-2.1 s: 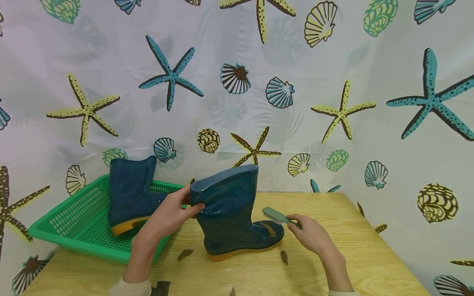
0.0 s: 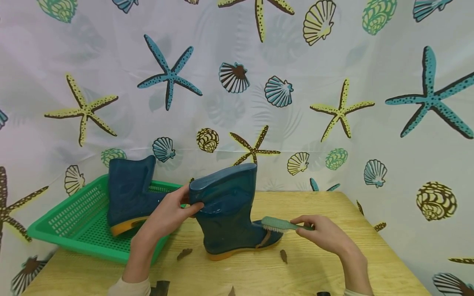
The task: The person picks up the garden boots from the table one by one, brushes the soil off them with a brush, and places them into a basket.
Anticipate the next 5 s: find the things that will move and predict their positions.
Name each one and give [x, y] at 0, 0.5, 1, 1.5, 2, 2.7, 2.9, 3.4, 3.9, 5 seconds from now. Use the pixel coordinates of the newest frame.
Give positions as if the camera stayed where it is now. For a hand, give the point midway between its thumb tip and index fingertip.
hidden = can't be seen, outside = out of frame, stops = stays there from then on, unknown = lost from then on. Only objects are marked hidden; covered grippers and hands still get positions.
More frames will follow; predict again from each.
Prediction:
pale green scrub brush: [287, 225] [286, 225] [285, 222] [288, 233] [281, 210] [282, 201] [284, 202] [286, 204] [285, 204] [278, 213]
long curved strip of brown soil: [265, 239] [264, 238] [264, 237] [265, 249] [264, 267] stops
left hand: [208, 193] [208, 194] [208, 193] [208, 194] [209, 195] [208, 210] [211, 205] [201, 188] [243, 229] [250, 213]
right hand: [290, 224] [289, 223] [287, 220] [292, 230] [284, 209] [283, 199] [283, 200] [284, 202] [283, 202] [278, 212]

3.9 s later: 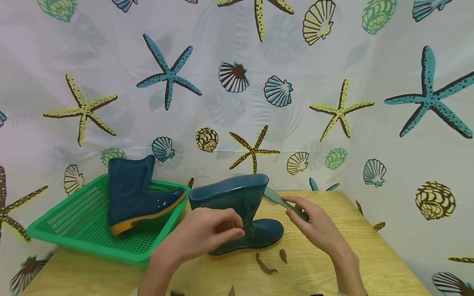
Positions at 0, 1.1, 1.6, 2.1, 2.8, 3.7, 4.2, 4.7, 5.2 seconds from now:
dark blue rubber boot: [233, 216] [232, 216] [231, 215] [233, 220] [220, 225] [228, 227] [227, 228] [228, 227] [237, 230]
pale green scrub brush: [284, 204] [277, 213] [273, 213] [274, 210] [276, 214] [279, 212] [272, 211] [280, 202] [279, 200]
long curved strip of brown soil: [264, 266] [264, 266] [264, 266] [261, 272] [261, 278] stops
left hand: [243, 229] [249, 213] [245, 210] [234, 204] [215, 186] [219, 192] [227, 198] stops
right hand: [282, 201] [278, 212] [275, 213] [278, 210] [280, 212] [283, 212] [276, 211] [285, 204] [285, 203]

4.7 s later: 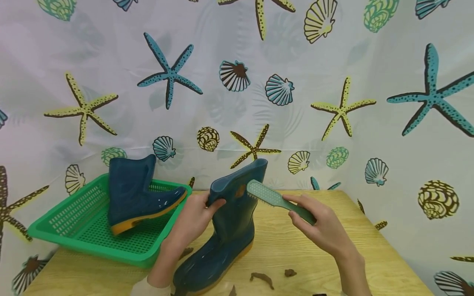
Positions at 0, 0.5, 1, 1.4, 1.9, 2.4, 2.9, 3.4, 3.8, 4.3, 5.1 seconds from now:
dark blue rubber boot: [229, 226] [238, 229] stops
pale green scrub brush: [281, 201] [281, 200] [273, 204] [277, 203] [275, 205] [279, 200] [276, 208] [276, 206] [278, 203] [275, 208] [273, 213]
right hand: [286, 204] [286, 203] [278, 204] [282, 204] [280, 206] [283, 202] [282, 207] [282, 207] [283, 204] [280, 207] [279, 211]

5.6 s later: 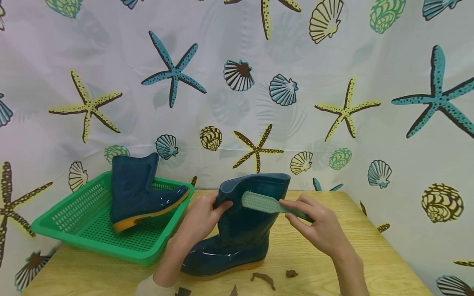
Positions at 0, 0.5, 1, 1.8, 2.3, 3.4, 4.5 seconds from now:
pale green scrub brush: [278, 206] [281, 206] [277, 210] [275, 213] [276, 209] [280, 206] [288, 203]
left hand: [235, 200] [234, 198] [235, 199] [235, 200] [235, 200] [230, 211] [230, 211]

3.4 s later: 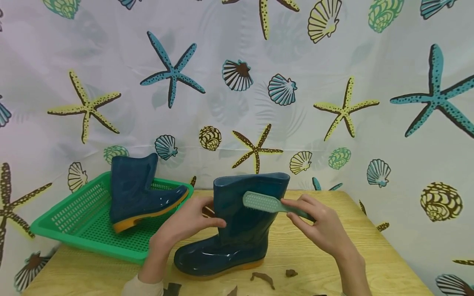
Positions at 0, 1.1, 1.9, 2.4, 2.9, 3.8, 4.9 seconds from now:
dark blue rubber boot: [238, 229] [240, 222] [208, 183] [146, 178] [132, 180] [138, 181] [141, 185]
left hand: [230, 211] [229, 211] [189, 177] [124, 181] [116, 174] [121, 171] [143, 189]

